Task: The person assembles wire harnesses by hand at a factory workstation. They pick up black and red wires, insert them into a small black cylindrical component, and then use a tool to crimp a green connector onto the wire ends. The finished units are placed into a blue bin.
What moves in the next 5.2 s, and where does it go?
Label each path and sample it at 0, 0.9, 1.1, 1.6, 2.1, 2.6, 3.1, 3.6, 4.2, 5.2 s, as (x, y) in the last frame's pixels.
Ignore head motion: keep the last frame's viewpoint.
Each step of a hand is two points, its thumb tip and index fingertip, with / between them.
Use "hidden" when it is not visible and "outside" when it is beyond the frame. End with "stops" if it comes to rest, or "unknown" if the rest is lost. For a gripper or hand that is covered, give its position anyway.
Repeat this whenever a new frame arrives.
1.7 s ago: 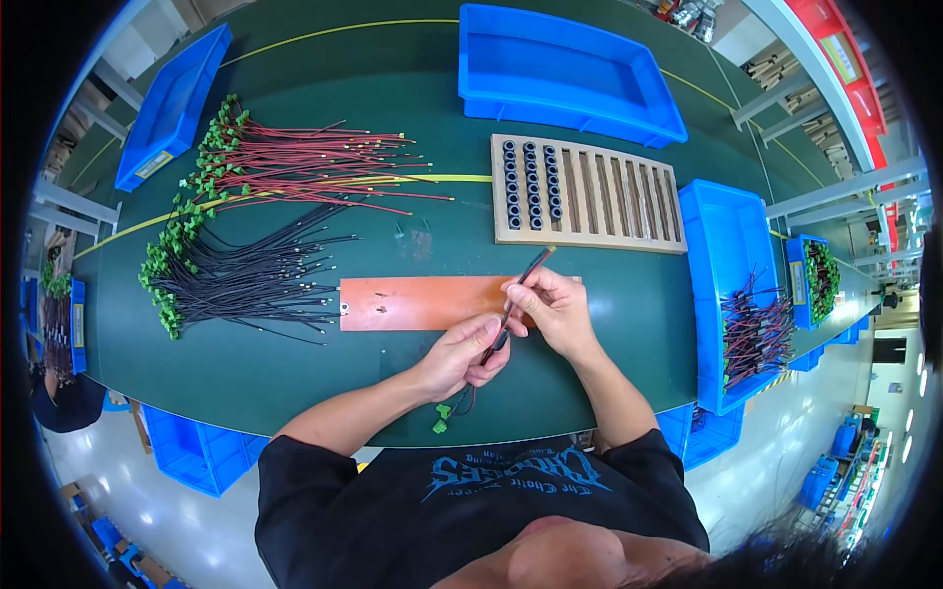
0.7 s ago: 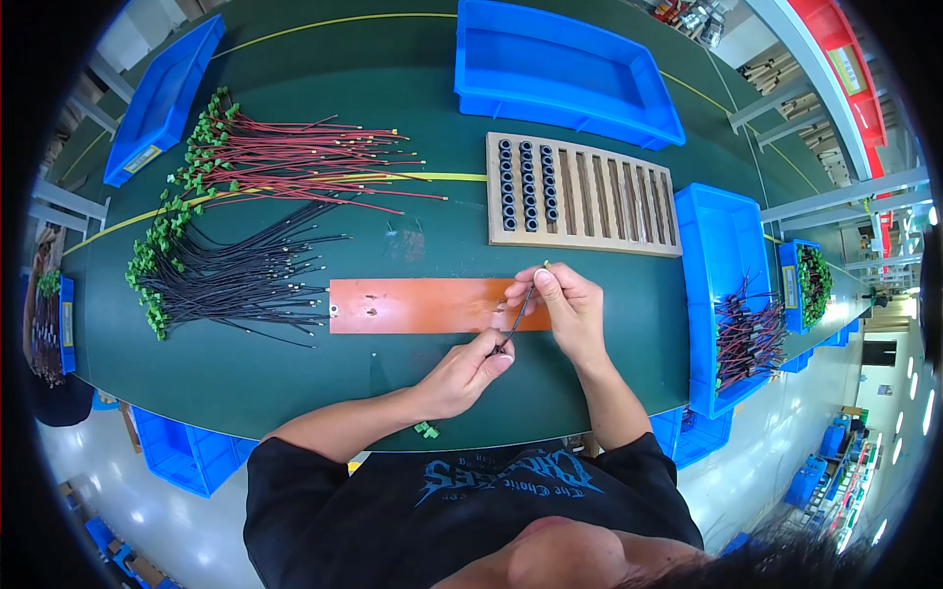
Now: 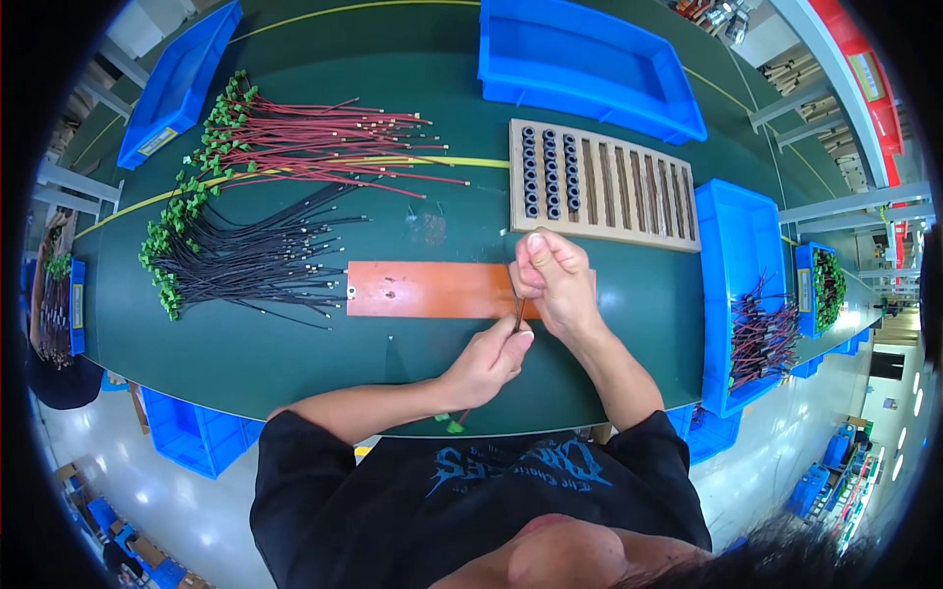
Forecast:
red and black wire harness with ferrite core: (517, 327) (517, 330) (508, 330) (508, 332) (505, 334) (508, 331) (508, 332) (515, 338) (540, 328) (776, 309)
left hand: (520, 326)/(520, 342) (514, 331)/(531, 344) (501, 308)/(526, 326) (505, 304)/(518, 337) (495, 320)/(518, 332) (498, 324)/(522, 333) (499, 323)/(521, 330) (510, 337)/(528, 342) (517, 347)/(533, 347) (524, 366)/(530, 360)
right hand: (543, 234)/(530, 259) (551, 261)/(526, 265) (566, 253)/(539, 262) (552, 260)/(542, 297) (539, 261)/(532, 227) (555, 263)/(516, 259) (534, 268)/(507, 266) (535, 266)/(520, 289) (564, 304)/(545, 324) (792, 300)/(778, 299)

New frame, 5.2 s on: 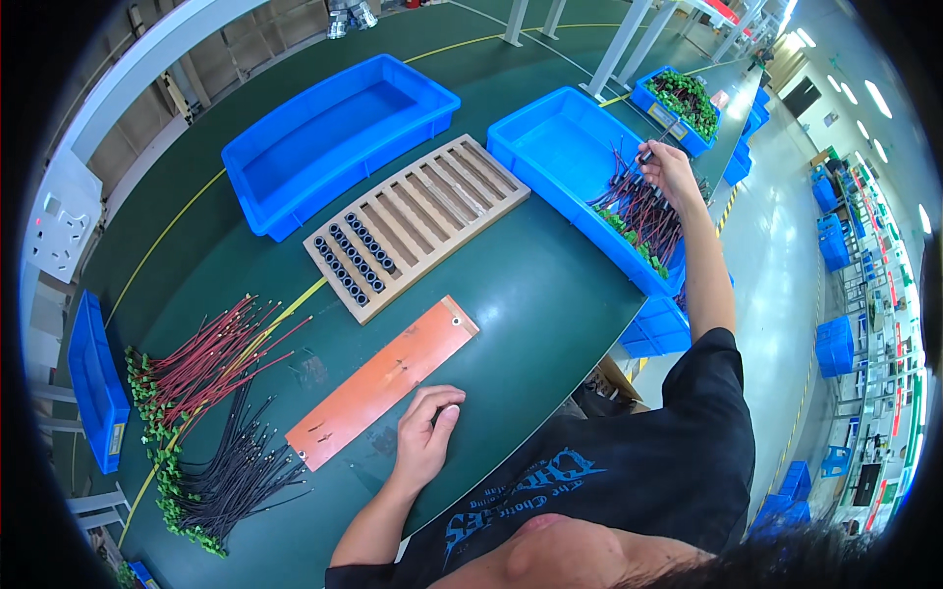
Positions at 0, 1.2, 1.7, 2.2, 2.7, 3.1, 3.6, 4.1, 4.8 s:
black cylindrical ferrite core: (390, 268) (390, 268) (388, 262) (391, 248) (395, 243) (393, 245) (393, 238) (412, 233) (435, 345)
red wire with green connector: hidden hidden hidden (219, 390) (108, 417) (212, 500) (184, 482) (127, 483) (384, 391)
black wire with green connector: hidden hidden hidden hidden hidden hidden (198, 492) (167, 518) (392, 397)
left hand: (455, 408)/(459, 400) (357, 402)/(362, 386) (226, 396)/(226, 385) (215, 400)/(215, 384) (117, 436)/(113, 426) (203, 502)/(198, 495) (189, 485)/(185, 481) (136, 501)/(117, 481) (385, 390)/(392, 396)
right hand: (651, 139)/(640, 150) (395, 265)/(400, 250) (394, 259)/(398, 246) (394, 246)/(400, 238) (394, 247)/(400, 239) (394, 246)/(400, 239) (397, 239)/(401, 233) (412, 216)/(406, 217) (426, 349)/(396, 325)

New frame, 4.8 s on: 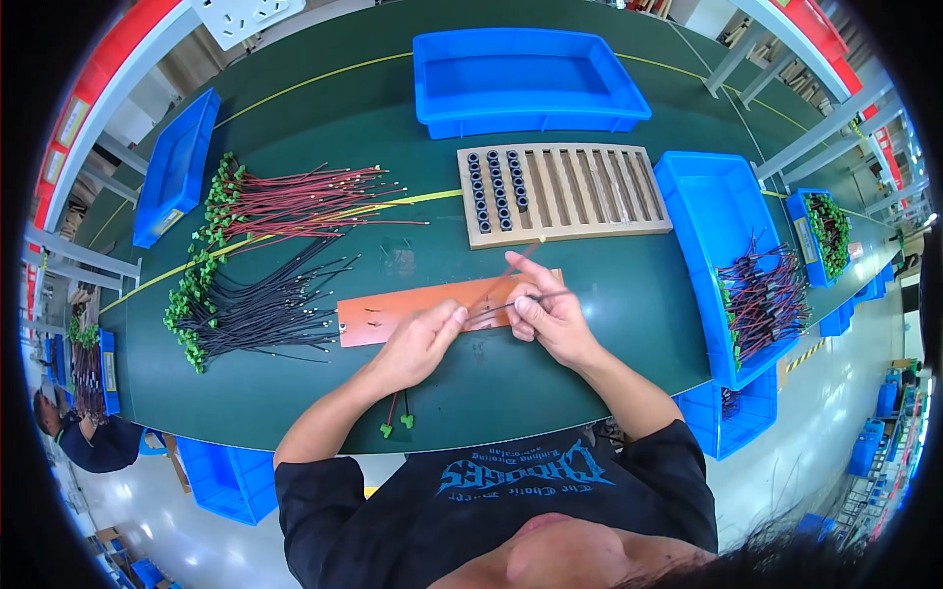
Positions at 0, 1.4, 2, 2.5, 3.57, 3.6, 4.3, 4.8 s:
black cylindrical ferrite core: (532, 302) (543, 303) (559, 268) (542, 280) (543, 270) (539, 273) (492, 308) (454, 315)
red wire with green connector: (458, 315) (468, 347) (475, 342) (477, 343) (457, 324) (456, 325) (489, 311) (465, 311)
black wire with green connector: (463, 324) (471, 348) (478, 343) (480, 343) (459, 327) (458, 327) (487, 314) (466, 311)
left hand: (462, 314)/(461, 324) (488, 342)/(491, 352) (488, 339)/(495, 351) (492, 341)/(497, 352) (431, 340)/(440, 364) (433, 341)/(441, 367) (414, 358)/(424, 359) (355, 354)/(363, 328)
right hand: (520, 301)/(505, 265) (523, 302)/(520, 262) (562, 270)/(551, 239) (553, 275)/(534, 255) (559, 262)/(543, 247) (554, 266)/(538, 250) (482, 317)/(465, 313) (445, 319)/(434, 313)

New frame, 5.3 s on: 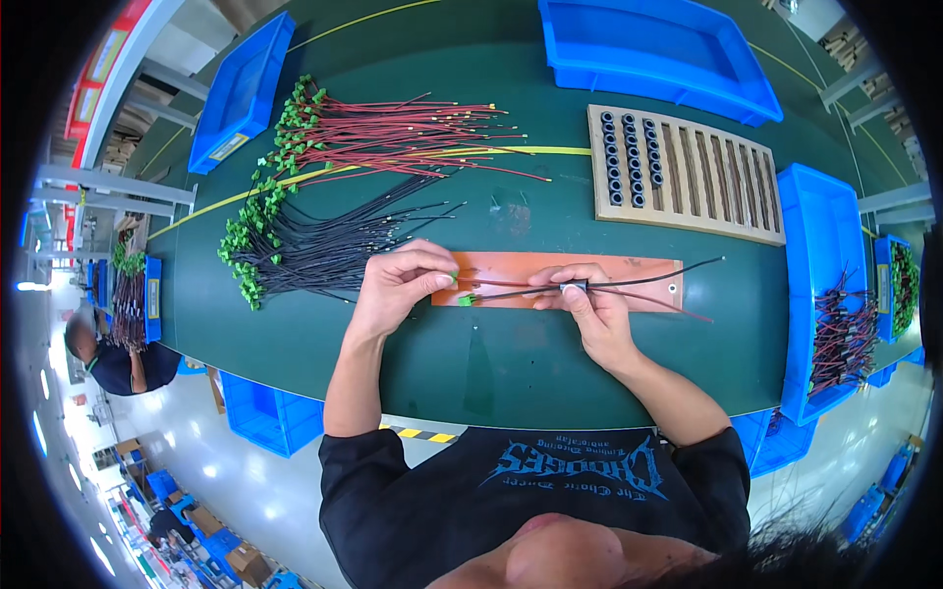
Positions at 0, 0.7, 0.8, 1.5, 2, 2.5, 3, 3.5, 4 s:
black cylindrical ferrite core: (575, 287) (573, 282) (573, 282) (572, 283) (569, 283) (565, 282) (553, 276) (554, 269) (548, 295)
red wire with green connector: (586, 289) (596, 294) (598, 294) (598, 293) (604, 299) (608, 305) (574, 255) (532, 231) (535, 270)
black wire with green connector: (592, 286) (596, 282) (596, 281) (587, 281) (594, 280) (593, 279) (575, 261) (535, 236) (533, 274)
left hand: (448, 284)/(454, 264) (463, 273)/(463, 247) (457, 278)/(450, 254) (457, 298)/(458, 281) (454, 286)/(457, 275) (460, 288)/(465, 266) (505, 324)/(540, 306) (454, 200)/(466, 162) (534, 255)/(539, 242)
right hand: (568, 290)/(553, 276) (566, 282)/(548, 275) (567, 281)/(550, 276) (566, 283)/(549, 277) (563, 284)/(546, 274) (555, 288)/(542, 270) (544, 284)/(534, 260) (545, 275)/(539, 262) (542, 305)/(541, 283)

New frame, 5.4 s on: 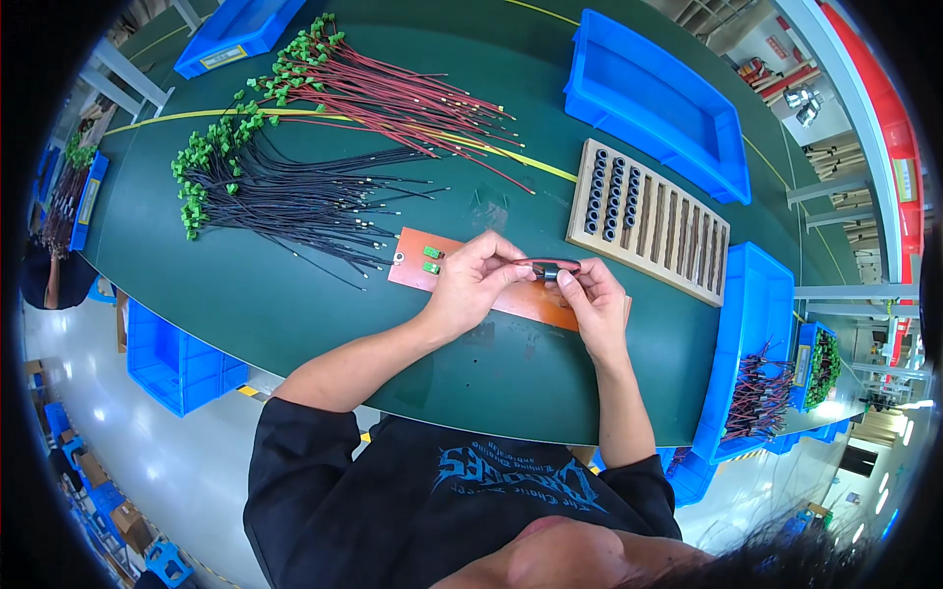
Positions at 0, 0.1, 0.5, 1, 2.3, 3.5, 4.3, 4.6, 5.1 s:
black cylindrical ferrite core: (545, 272) (546, 274) (549, 275) (547, 278) (542, 286) (563, 293) stops
red wire with green connector: (539, 261) (542, 267) (541, 281) (541, 280) (540, 269) (561, 288) stops
black wire with green connector: (542, 264) (545, 270) (546, 282) (546, 282) (536, 274) (559, 292) stops
left hand: (520, 269)/(518, 263) (520, 274)/(517, 271) (526, 284)/(524, 282) (522, 282)/(523, 281) (531, 296)/(525, 281) (555, 292)/(555, 293) (552, 286)/(554, 286) (554, 289)/(554, 291) (555, 294)/(554, 296)
right hand: (562, 275)/(562, 270) (564, 276)/(567, 272) (564, 277)/(574, 278) (565, 277)/(575, 280) (582, 271)/(578, 270) (583, 291)/(576, 284) (592, 290)/(571, 288) (587, 292)/(568, 288) (580, 290)/(568, 285)

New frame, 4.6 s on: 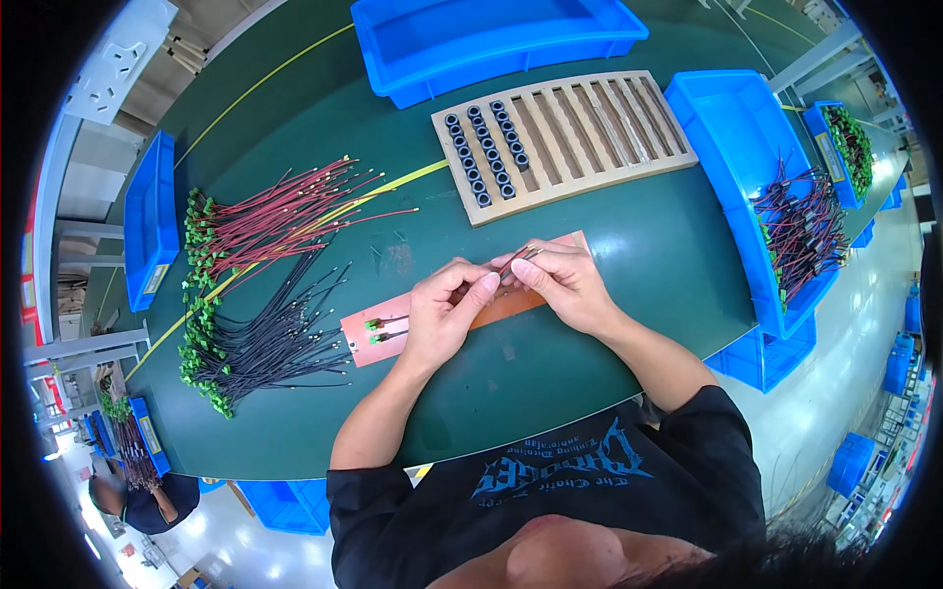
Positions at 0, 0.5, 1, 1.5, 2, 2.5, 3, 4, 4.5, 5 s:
black cylindrical ferrite core: (495, 280) (498, 281) (474, 300) (474, 298) (478, 293) (479, 293) (488, 287) (491, 288) (487, 291) (462, 291)
red wire with green connector: (494, 275) (494, 280) (468, 300) (469, 298) (473, 293) (472, 295) (488, 286) (491, 285) (479, 292) (457, 293)
black wire with green connector: (494, 281) (494, 286) (468, 307) (469, 303) (473, 299) (472, 299) (490, 289) (493, 289) (481, 298) (460, 297)
left hand: (490, 282)/(495, 282) (496, 286)/(497, 287) (457, 277)/(461, 276) (457, 303)/(455, 299) (477, 306)/(473, 293) (485, 302)/(469, 283) (511, 284)/(508, 254) (511, 282)/(503, 262) (477, 305)/(466, 296) (467, 302)/(459, 292)
right hand: (517, 267)/(503, 272) (513, 268)/(503, 268) (514, 269)/(512, 273) (529, 271)/(539, 274) (535, 271)/(544, 270) (546, 265)/(553, 266) (556, 258)/(571, 264) (555, 247)/(563, 249) (550, 249)/(557, 248) (473, 310)/(485, 271)

